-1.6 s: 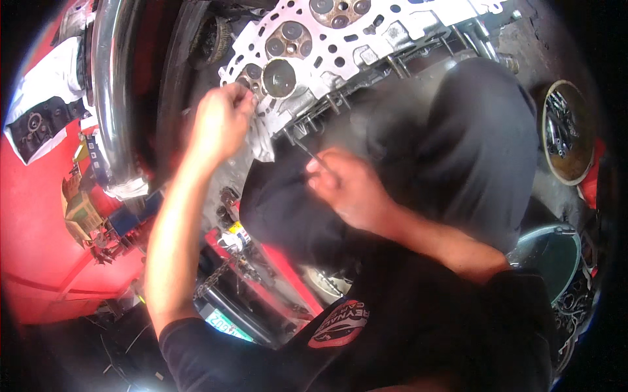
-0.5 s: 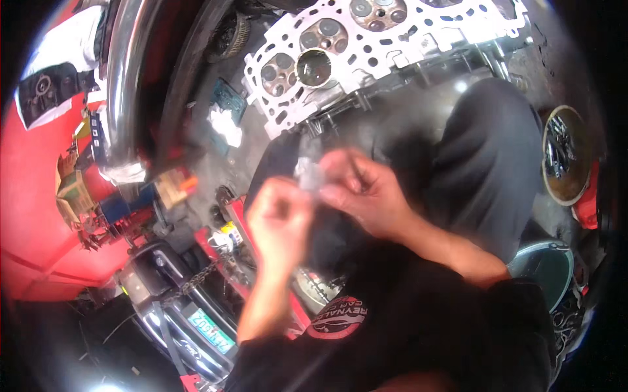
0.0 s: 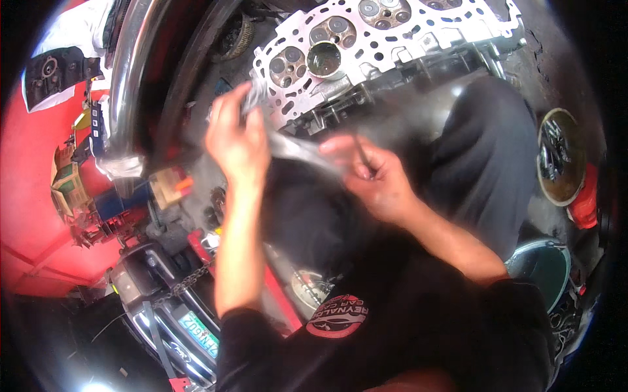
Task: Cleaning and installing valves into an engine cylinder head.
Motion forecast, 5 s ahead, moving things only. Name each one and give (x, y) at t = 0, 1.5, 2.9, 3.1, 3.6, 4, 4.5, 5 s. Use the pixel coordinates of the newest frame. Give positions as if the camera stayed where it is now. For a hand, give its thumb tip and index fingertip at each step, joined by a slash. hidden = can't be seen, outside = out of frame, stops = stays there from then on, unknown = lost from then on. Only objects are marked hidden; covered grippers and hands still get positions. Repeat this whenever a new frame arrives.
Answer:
grey cleaning rag: (280, 140) (236, 158) (289, 152) (335, 141) (330, 165) (329, 153) (362, 176) (294, 79)
engine valve: (364, 160) hidden (364, 181) (369, 186) (380, 199) (389, 209) (400, 176) (413, 183)
left hand: (259, 112)/(255, 90) (231, 161)/(231, 150) (286, 148)/(271, 138) (370, 182)/(356, 152) (377, 204)/(371, 200) (323, 164)/(324, 162) (354, 167)/(349, 151) (284, 85)/(284, 67)
right hand: (347, 179)/(327, 154) (342, 159)/(334, 147) (400, 170)/(341, 151) (406, 144)/(341, 127) (390, 133)/(340, 126) (403, 161)/(341, 166) (364, 199)/(348, 171) (386, 185)/(365, 176)

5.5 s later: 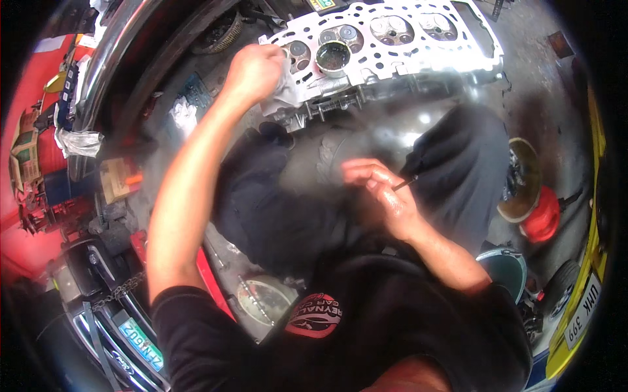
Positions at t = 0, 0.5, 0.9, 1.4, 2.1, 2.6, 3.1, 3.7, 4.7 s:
grey cleaning rag: (286, 86) (191, 104) (211, 110) (214, 116) (224, 109) (228, 108) (233, 104) (230, 113) (135, 191)
engine valve: (401, 184) (378, 148) (300, 54) (293, 51) (292, 53) (291, 54) hidden hidden hidden
small round metal tin: (333, 58) (333, 58) hidden hidden hidden hidden hidden (350, 46) (429, 51)
left hand: (273, 61)/(278, 63) (162, 105)/(168, 88) (181, 110)/(183, 96) (182, 113)/(188, 100) (197, 108)/(201, 94) (201, 105)/(205, 91) (203, 103)/(209, 88) (197, 103)/(205, 89) (122, 184)/(127, 176)
right hand: (376, 184)/(349, 180) (375, 181)/(372, 170) (327, 49)/(318, 44) (318, 48)/(314, 50) (304, 58)/(296, 55) (295, 62)/(308, 48) (316, 49)/(292, 52) (358, 62)/(348, 5) (445, 146)/(453, 138)

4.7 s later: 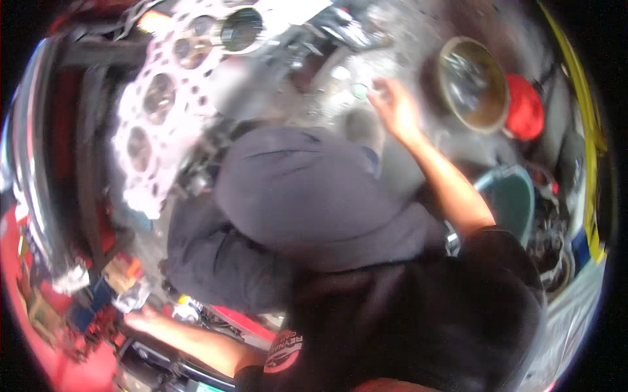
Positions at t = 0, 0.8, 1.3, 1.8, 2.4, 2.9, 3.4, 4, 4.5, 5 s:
grey cleaning rag: (132, 295) (211, 264) (252, 246) (246, 237) (244, 241) hidden hidden hidden (154, 236) (98, 196)
small round metal tin: (242, 29) (242, 29) (242, 29) (251, 32) (250, 31) (411, 107) hidden hidden hidden hidden
green tin lid: (360, 91) (377, 82) (250, 11) (249, 13) (253, 18) (420, 107) hidden hidden hidden hidden
left hand: (120, 297)/(119, 287) (210, 275)/(211, 265) (252, 247)/(253, 242) (258, 242)/(258, 238) (265, 237)/(266, 233) (249, 255)/(252, 252) (262, 260)/(265, 256) (209, 274)/(210, 269) (141, 242)/(135, 227) (113, 191)/(115, 188)
right hand: (371, 96)/(377, 81) (365, 97)/(366, 73) (268, 35)/(249, 15) (253, 25)/outside (256, 40)/outside (404, 112)/(417, 96) (409, 116)/(420, 102) (490, 33)/outside (161, 243)/(160, 231) (103, 215)/(89, 175)

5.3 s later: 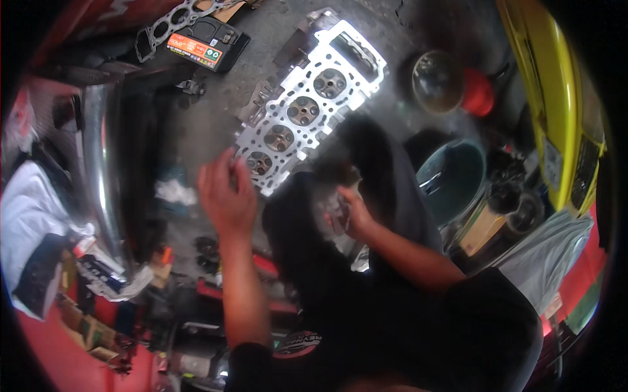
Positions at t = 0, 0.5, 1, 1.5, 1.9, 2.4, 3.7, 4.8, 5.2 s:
grey cleaning rag: (339, 213) (282, 221) (241, 206) (246, 191) hidden hidden hidden hidden hidden
aluminium cylinder head: (304, 108) (298, 108) (258, 114) (261, 107) (243, 113) (260, 198) (340, 118) (340, 94) (340, 90)
left hand: (239, 161)/(231, 153) (376, 48)/(365, 32) (366, 50)/(346, 38) (368, 49)/(346, 38) (324, 29)/(289, 24) (145, 234)/(162, 232) (254, 183)/(270, 183) (254, 175)/(277, 177) (257, 172)/(274, 174)
right hand: (337, 189)/(329, 196) (287, 205)/(280, 208) (255, 190)/(247, 186) (267, 174)/(244, 171) (278, 182)/(259, 185) (376, 143)/(385, 147) (357, 36)/(363, 36) outside outside

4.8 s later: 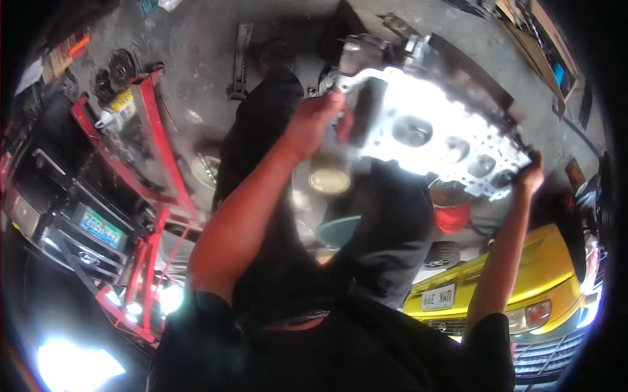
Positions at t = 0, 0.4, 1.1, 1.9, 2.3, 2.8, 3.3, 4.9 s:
aluminium cylinder head: (432, 122) (437, 126) (436, 108) (444, 97) (447, 93) (455, 85) (448, 82) outside
left hand: (333, 89)/(346, 122) (352, 99)/(354, 121) (342, 117)/(350, 114) (347, 73)/(347, 65) (349, 54)/(343, 54) (351, 55)/(343, 48) (353, 51)/(349, 55) outside
right hand: (532, 154)/(531, 148) (551, 166)/(546, 159) (549, 171)/(545, 161) (542, 158)/(540, 140) (541, 157)/(539, 142) (541, 156)/(540, 147) (525, 139)/(519, 129) unknown

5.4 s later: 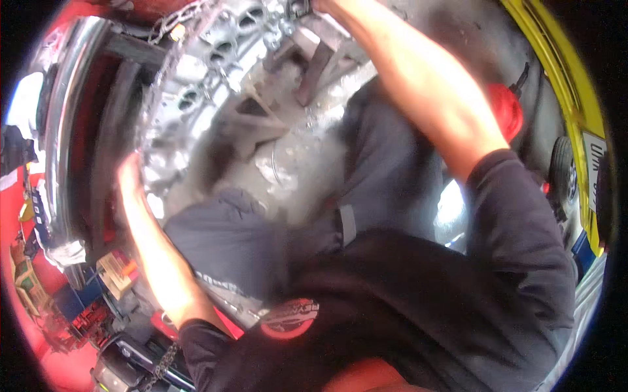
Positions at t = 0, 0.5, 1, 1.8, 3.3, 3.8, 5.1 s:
left hand: (133, 152)/(138, 152) (143, 152)/(144, 149) (141, 146)/(146, 148) (144, 145)/(151, 148) (150, 149)/(156, 151) (148, 149)/(156, 155) (158, 162)/(163, 167)
right hand: outside outside/(304, 0) (321, 10)/(321, 6) (322, 5)/(324, 5) outside outside outside/(320, 3)

